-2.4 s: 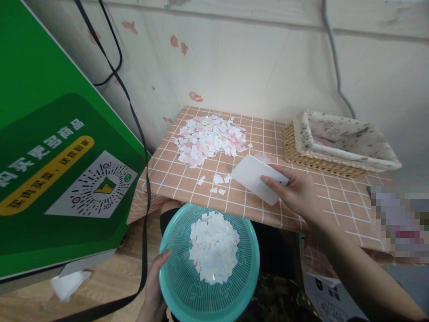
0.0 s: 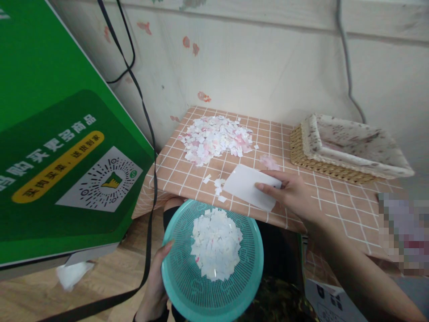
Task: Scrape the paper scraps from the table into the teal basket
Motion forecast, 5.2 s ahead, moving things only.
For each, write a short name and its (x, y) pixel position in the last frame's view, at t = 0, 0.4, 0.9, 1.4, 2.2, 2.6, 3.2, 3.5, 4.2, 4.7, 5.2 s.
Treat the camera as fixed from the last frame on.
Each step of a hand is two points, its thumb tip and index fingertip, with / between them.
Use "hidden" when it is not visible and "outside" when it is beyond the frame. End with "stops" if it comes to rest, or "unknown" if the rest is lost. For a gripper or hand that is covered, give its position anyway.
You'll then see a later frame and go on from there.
teal plastic basket: (212, 260) (211, 260) (209, 259) (201, 256) (212, 251) (211, 244) (213, 243) (213, 245) stops
white scraper card: (252, 187) (247, 184) (249, 170) (228, 172) (244, 144) (238, 131) (239, 134) (238, 138) (241, 140) (248, 154) (256, 163)
left hand: (175, 243)/(181, 243) (172, 237)/(179, 236) (169, 242)/(175, 241) (160, 237)/(168, 236) (176, 239)/(182, 237) (177, 235)/(183, 232) stops
right hand: (260, 185)/(256, 177) (253, 181)/(250, 173) (256, 168)/(255, 156) (237, 168)/(234, 159) (252, 142)/(250, 136) (248, 127)/(240, 122) (248, 129)/(239, 125) (247, 132)/(239, 129) (249, 135)/(240, 129) (262, 152)/(252, 146) (269, 163)/(263, 157)

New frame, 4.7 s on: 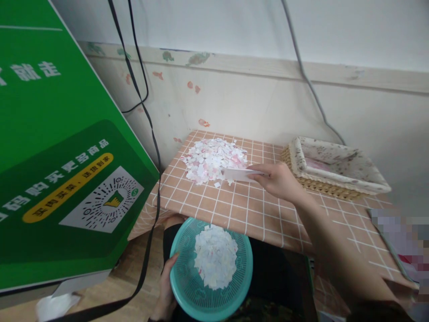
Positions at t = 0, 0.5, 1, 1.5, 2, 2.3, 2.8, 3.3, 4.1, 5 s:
white scraper card: (241, 174) (250, 182) (251, 182) (248, 179) (253, 189) (246, 185) (246, 185) (245, 187) (242, 188) (236, 188)
right hand: (253, 173)/(245, 167) (261, 183)/(255, 177) (261, 182)/(256, 177) (259, 180)/(252, 176) (264, 188)/(258, 183) (258, 188)/(253, 183) (257, 186)/(251, 180) (254, 187)/(248, 181) (255, 190)/(248, 186) (246, 189)/(241, 184)

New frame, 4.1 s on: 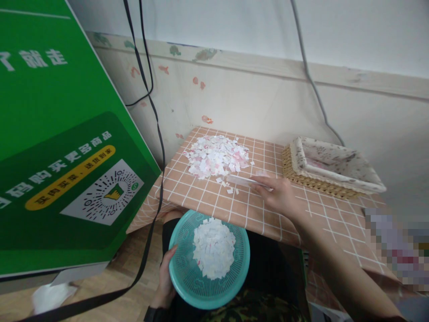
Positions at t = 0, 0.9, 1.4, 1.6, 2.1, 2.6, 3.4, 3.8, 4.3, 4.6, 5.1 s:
teal plastic basket: (209, 259) (209, 258) (209, 259) (209, 258) (214, 263) (218, 263) (215, 261) (215, 263) (212, 262) (210, 260) (209, 259)
white scraper card: (245, 182) (238, 182) (238, 176) (239, 178) (243, 187) (241, 209) (233, 210) (236, 219) (247, 175) stops
right hand: (257, 184)/(250, 180) (248, 183)/(244, 178) (247, 177)/(243, 171) (246, 177)/(242, 172) (257, 192)/(251, 187) (257, 223)/(245, 212) (249, 218)/(237, 210) (253, 229)/(242, 220) (257, 177)/(253, 170) stops

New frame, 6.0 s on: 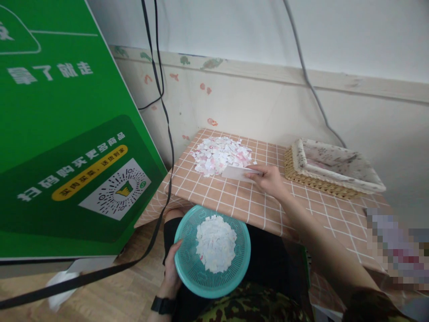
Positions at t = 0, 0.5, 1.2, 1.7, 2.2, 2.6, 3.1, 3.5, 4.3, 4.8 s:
white scraper card: (239, 174) (233, 171) (210, 196) (268, 179) (212, 195) (255, 182) (254, 171) (253, 170) (255, 168) (253, 173)
right hand: (247, 173)/(244, 169) (242, 173)/(238, 169) (222, 215)/(208, 206) (275, 190)/(272, 178) (218, 216)/(206, 202) (261, 195)/(256, 182) (259, 176)/(254, 169) (261, 171)/(256, 166) stops

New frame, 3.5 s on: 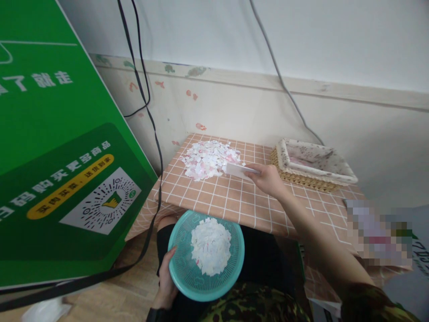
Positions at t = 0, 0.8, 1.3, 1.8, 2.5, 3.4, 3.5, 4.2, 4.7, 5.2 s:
white scraper card: (241, 171) (242, 170) (241, 174) (244, 173) (243, 176) (251, 178) (250, 179) (246, 192) (239, 177) (236, 190)
right hand: (249, 172)/(244, 167) (251, 170)/(247, 167) (248, 172)/(245, 169) (249, 171)/(247, 169) (251, 175)/(246, 172) (261, 183)/(257, 177) (259, 183)/(254, 178) (256, 196)/(250, 191) (246, 178)/(242, 174) (247, 198)/(237, 189)

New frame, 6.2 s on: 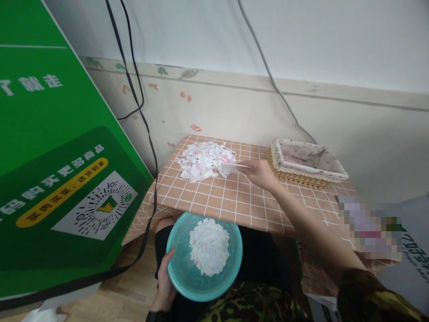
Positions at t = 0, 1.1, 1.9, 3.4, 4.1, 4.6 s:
white scraper card: (234, 166) (239, 177) (236, 195) (231, 203) (228, 188) (222, 172)
right hand: (242, 168)/(237, 166) (245, 177)/(242, 173) (245, 199)/(239, 197) (240, 208)/(232, 202) (237, 192)/(232, 187) (229, 173)/(224, 170)

